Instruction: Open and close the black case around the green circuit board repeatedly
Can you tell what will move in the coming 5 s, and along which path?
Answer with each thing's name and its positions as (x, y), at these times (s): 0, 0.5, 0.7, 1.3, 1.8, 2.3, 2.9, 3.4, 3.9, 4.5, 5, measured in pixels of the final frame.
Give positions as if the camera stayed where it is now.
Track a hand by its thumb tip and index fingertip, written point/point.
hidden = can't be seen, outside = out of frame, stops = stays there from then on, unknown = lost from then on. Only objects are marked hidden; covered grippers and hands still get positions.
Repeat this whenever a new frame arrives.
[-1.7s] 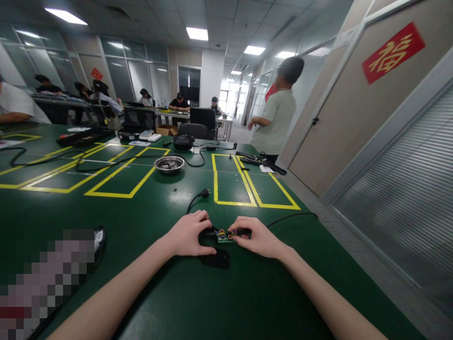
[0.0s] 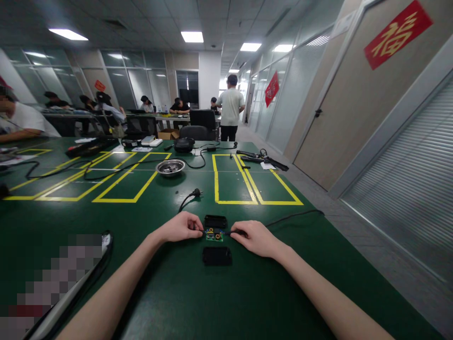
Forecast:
green circuit board with power cord: (215, 234) (217, 238) (217, 248) (216, 248) (216, 246) (216, 239) stops
black case base half: (217, 256) (217, 256) (217, 256) (218, 253) (218, 251) (216, 244) stops
black case lid half: (216, 221) (216, 221) (216, 221) (216, 221) (216, 221) (216, 221) (216, 225) (217, 225) (216, 223) (216, 228) (215, 235)
left hand: (205, 237)/(202, 235) (202, 242)/(198, 237) (201, 249)/(198, 244) (202, 253)/(197, 247) (207, 249)/(202, 247) (210, 230)/(203, 233) (208, 225)/(205, 222) (209, 225)/(205, 228) (208, 227)/(203, 226) (207, 232)/(204, 229) (208, 229)/(204, 232)
right hand: (231, 235)/(231, 237) (236, 231)/(232, 238) (234, 241)/(233, 246) (232, 247)/(233, 251) (229, 243)/(232, 249) (226, 231)/(230, 236) (227, 223)/(226, 224) (227, 224)/(227, 228) (226, 224)/(225, 218) (225, 228)/(226, 226) (226, 239)/(223, 231)

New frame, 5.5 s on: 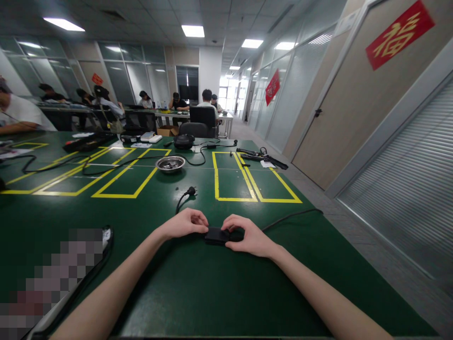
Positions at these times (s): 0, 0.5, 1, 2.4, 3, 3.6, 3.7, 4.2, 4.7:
black case base half: (217, 242) (219, 243) (221, 243) (217, 244) (220, 242) (282, 176) (283, 174) (275, 191) (276, 192)
black case lid half: (217, 233) (219, 234) (221, 234) (217, 236) (219, 234) (281, 170) (283, 170) (275, 188) (275, 189)
left hand: (210, 232)/(207, 229) (214, 237)/(213, 233) (215, 247)/(211, 236) (220, 252)/(216, 235) (203, 211)/(195, 221) (227, 237)/(212, 243) (225, 236)/(211, 242) (223, 236)/(209, 243) (224, 240)/(209, 243)
right hand: (228, 245)/(222, 234) (224, 245)/(221, 234) (223, 247)/(221, 234) (224, 246)/(226, 246) (223, 245)/(229, 240) (282, 176)/(287, 182) (282, 176)/(288, 180) (274, 193)/(278, 193) (279, 195)/(279, 190)

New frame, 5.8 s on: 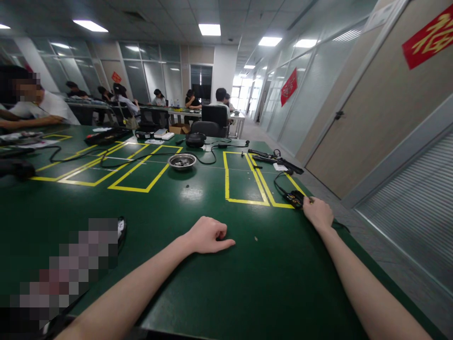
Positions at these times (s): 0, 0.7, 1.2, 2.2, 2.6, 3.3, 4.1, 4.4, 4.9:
green circuit board with power cord: (295, 199) (299, 197) (302, 196) (290, 187) (233, 227) (234, 229) (228, 231) (226, 229) (227, 227)
black case base half: (296, 203) (297, 201) (291, 201) (284, 194) (230, 234) (234, 248) (231, 245) stops
black case lid half: (290, 197) hidden hidden hidden (223, 223) (230, 220) (227, 217) stops
left hand: (233, 243)/(218, 242) (232, 243)/(218, 242) (232, 243)/(218, 242) (231, 238)/(219, 241) (231, 234)/(226, 224) (227, 249)/(225, 227) (220, 237)/(224, 226) (216, 232)/(222, 223) (211, 227)/(209, 228)
right hand: (302, 196)/(303, 198) (289, 197)/(299, 198) (293, 197)/(301, 196) (286, 191)/(285, 196) (237, 230)/(237, 232) (246, 229)/(250, 234) (233, 241)/(229, 226) (231, 234)/(231, 224) (246, 226)/(245, 230)

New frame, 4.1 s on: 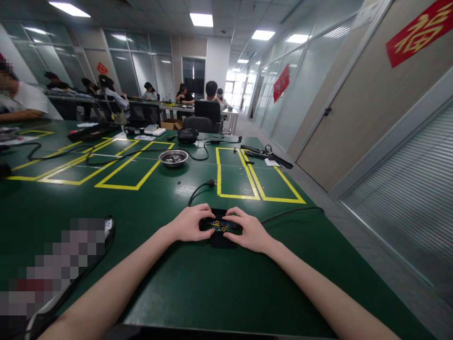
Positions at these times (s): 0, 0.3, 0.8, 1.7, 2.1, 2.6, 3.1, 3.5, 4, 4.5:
green circuit board with power cord: (220, 226) (219, 224) (219, 222) (221, 236) (220, 233) (219, 230) (220, 230) (220, 230) (220, 230) hidden
black case lid half: (219, 213) (219, 213) (219, 213) (219, 213) (219, 213) (219, 213) (220, 216) (221, 217) (220, 219) (220, 226)
left hand: (212, 232)/(217, 221) (209, 228)/(215, 218) (204, 223)/(201, 224) (205, 236)/(201, 237) (209, 232)/(204, 232) (208, 221)/(202, 226) (210, 214)/(209, 214) (209, 218)/(207, 217) (207, 222)/(207, 219) (213, 224)/(208, 222)
right hand: (225, 235)/(221, 221) (223, 229)/(223, 219) (238, 220)/(237, 225) (235, 231)/(239, 239) (230, 230)/(235, 236) (230, 220)/(234, 230) (229, 216)/(228, 214) (230, 218)/(227, 214) (229, 219)/(229, 219) (229, 235)/(229, 226)

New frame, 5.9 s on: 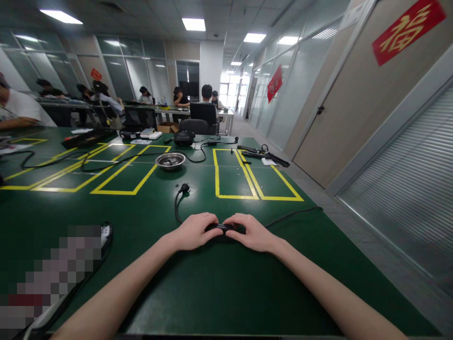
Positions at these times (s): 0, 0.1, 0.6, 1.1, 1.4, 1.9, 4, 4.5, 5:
black case base half: (222, 235) (223, 234) (221, 236) (222, 234) (241, 203) (282, 181) (282, 195) hidden hidden
black case lid half: (222, 228) (223, 227) (220, 228) (221, 228) (241, 197) (282, 176) hidden hidden hidden
left hand: (221, 230)/(216, 230) (221, 232)/(219, 229) (220, 243)/(220, 228) (220, 240)/(221, 226) (216, 221)/(218, 215) (218, 231)/(217, 231) stops
right hand: (225, 232)/(222, 229) (225, 231)/(222, 227) (227, 229)/(230, 229) (227, 241)/(227, 237) (244, 202)/(250, 206) (278, 183)/(282, 185) (279, 192)/(286, 195) unknown

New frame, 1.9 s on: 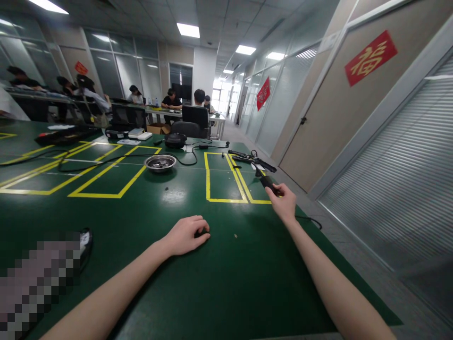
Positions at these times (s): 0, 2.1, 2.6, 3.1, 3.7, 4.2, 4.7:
green circuit board with power cord: hidden (275, 195) hidden hidden (215, 244) (212, 234) (209, 238)
black case base half: (270, 186) (270, 199) hidden hidden (209, 249) (210, 256) (205, 253)
black case lid half: (270, 181) hidden hidden hidden (203, 235) (209, 224) (204, 222)
left hand: (208, 236)/(207, 235) (210, 237)/(209, 236) (209, 237)/(208, 237) (210, 237)/(208, 237) (214, 250)/(211, 234) (206, 250)/(205, 230) (199, 240)/(202, 231)
right hand: (266, 188)/(270, 190) (267, 196)/(273, 199) unknown

